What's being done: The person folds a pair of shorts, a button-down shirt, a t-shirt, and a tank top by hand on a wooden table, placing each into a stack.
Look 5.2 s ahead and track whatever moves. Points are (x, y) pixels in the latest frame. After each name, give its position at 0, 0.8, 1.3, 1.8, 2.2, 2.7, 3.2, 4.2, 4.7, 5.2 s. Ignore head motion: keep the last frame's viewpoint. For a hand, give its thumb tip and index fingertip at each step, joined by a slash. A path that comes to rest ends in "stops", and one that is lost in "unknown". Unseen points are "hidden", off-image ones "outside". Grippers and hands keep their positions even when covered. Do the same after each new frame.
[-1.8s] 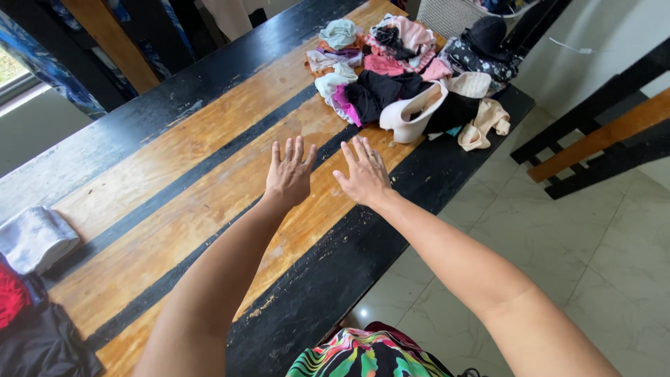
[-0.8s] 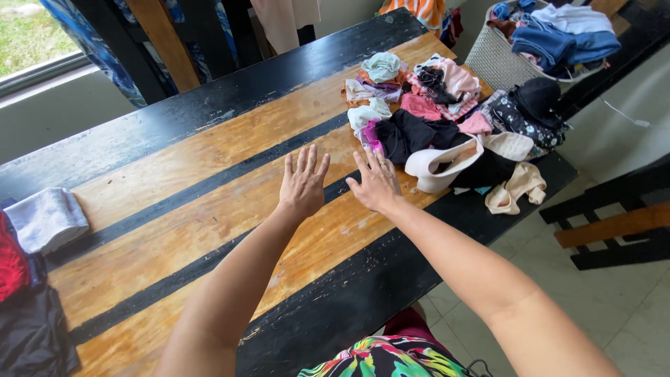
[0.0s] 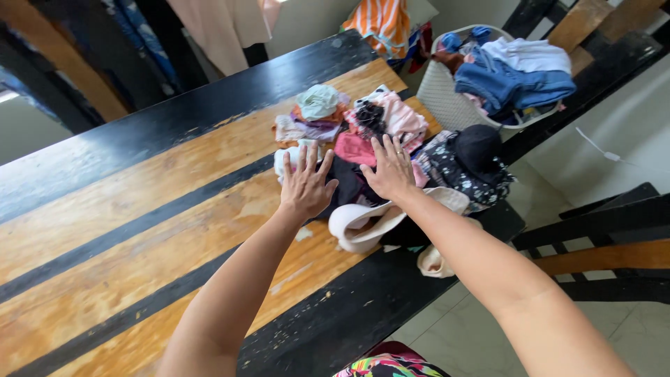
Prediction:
white tank top: (529, 55) (529, 55) (529, 55) (529, 55) (529, 55) (529, 55) (529, 55) (482, 55) (415, 101) (310, 191)
left hand: (337, 184)/(331, 150) (425, 134)/(425, 108) (429, 134)/(427, 107) (422, 150)/(421, 115) (427, 142)/(426, 103) (456, 119)/(454, 85) (476, 104)/(473, 71) (488, 91)/(485, 73) (425, 95)/(415, 98) (264, 184)/(262, 194)
right hand: (363, 167)/(376, 136) (461, 123)/(481, 98) (453, 131)/(471, 104) (443, 146)/(465, 114) (447, 140)/(469, 108) (485, 112)/(506, 85) (507, 86)/(508, 79) (523, 45)/(530, 39) (462, 105)/(468, 63) (352, 168)/(352, 172)

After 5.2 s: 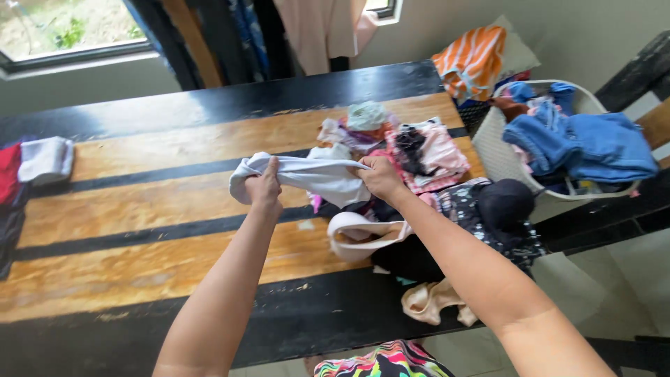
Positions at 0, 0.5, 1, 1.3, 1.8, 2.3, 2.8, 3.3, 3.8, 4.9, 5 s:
white tank top: (309, 175) (250, 210) (221, 219) (224, 218) (269, 194) (236, 184) (192, 238) (197, 235) (209, 214) (205, 212) (198, 215)
left hand: (276, 157)/(273, 166) (225, 208)/(201, 193) (271, 207)/(272, 199) (269, 195)/(268, 179) (231, 184)/(237, 178) (215, 150)/(208, 148) (126, 218)/(136, 215) (139, 258)/(128, 246) (143, 224)/(131, 219) (126, 253)/(126, 242) (117, 255)/(115, 249)
right hand: (350, 168)/(351, 171) (290, 192)/(293, 197) (271, 189)/(273, 190) (267, 205)/(269, 185) (313, 148)/(309, 148) (200, 150)/(197, 142) (138, 285)/(127, 274) (267, 222)/(283, 211) (276, 174)/(271, 178) (290, 237)/(298, 236) (279, 244)/(289, 237)

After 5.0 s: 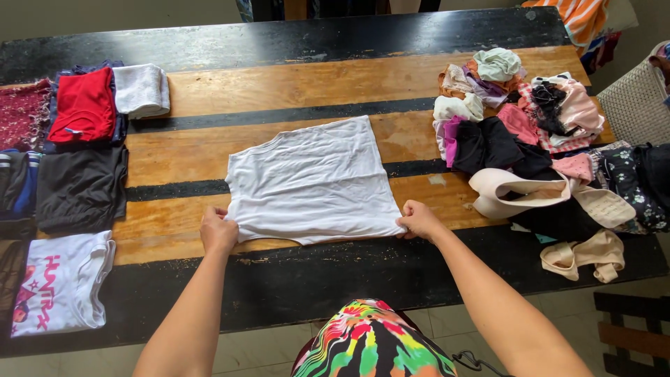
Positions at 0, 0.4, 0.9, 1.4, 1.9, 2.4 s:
left hand: (227, 222)/(223, 215) (235, 242)/(246, 227) (234, 203)/(236, 204) (233, 215)/(236, 212) (225, 232)/(231, 220) (284, 206)/(285, 195)
right hand: (396, 221)/(409, 214) (405, 232)/(384, 219) (394, 184)/(392, 186) (379, 200)/(380, 192) (388, 205)/(375, 184) (385, 212)/(379, 188)

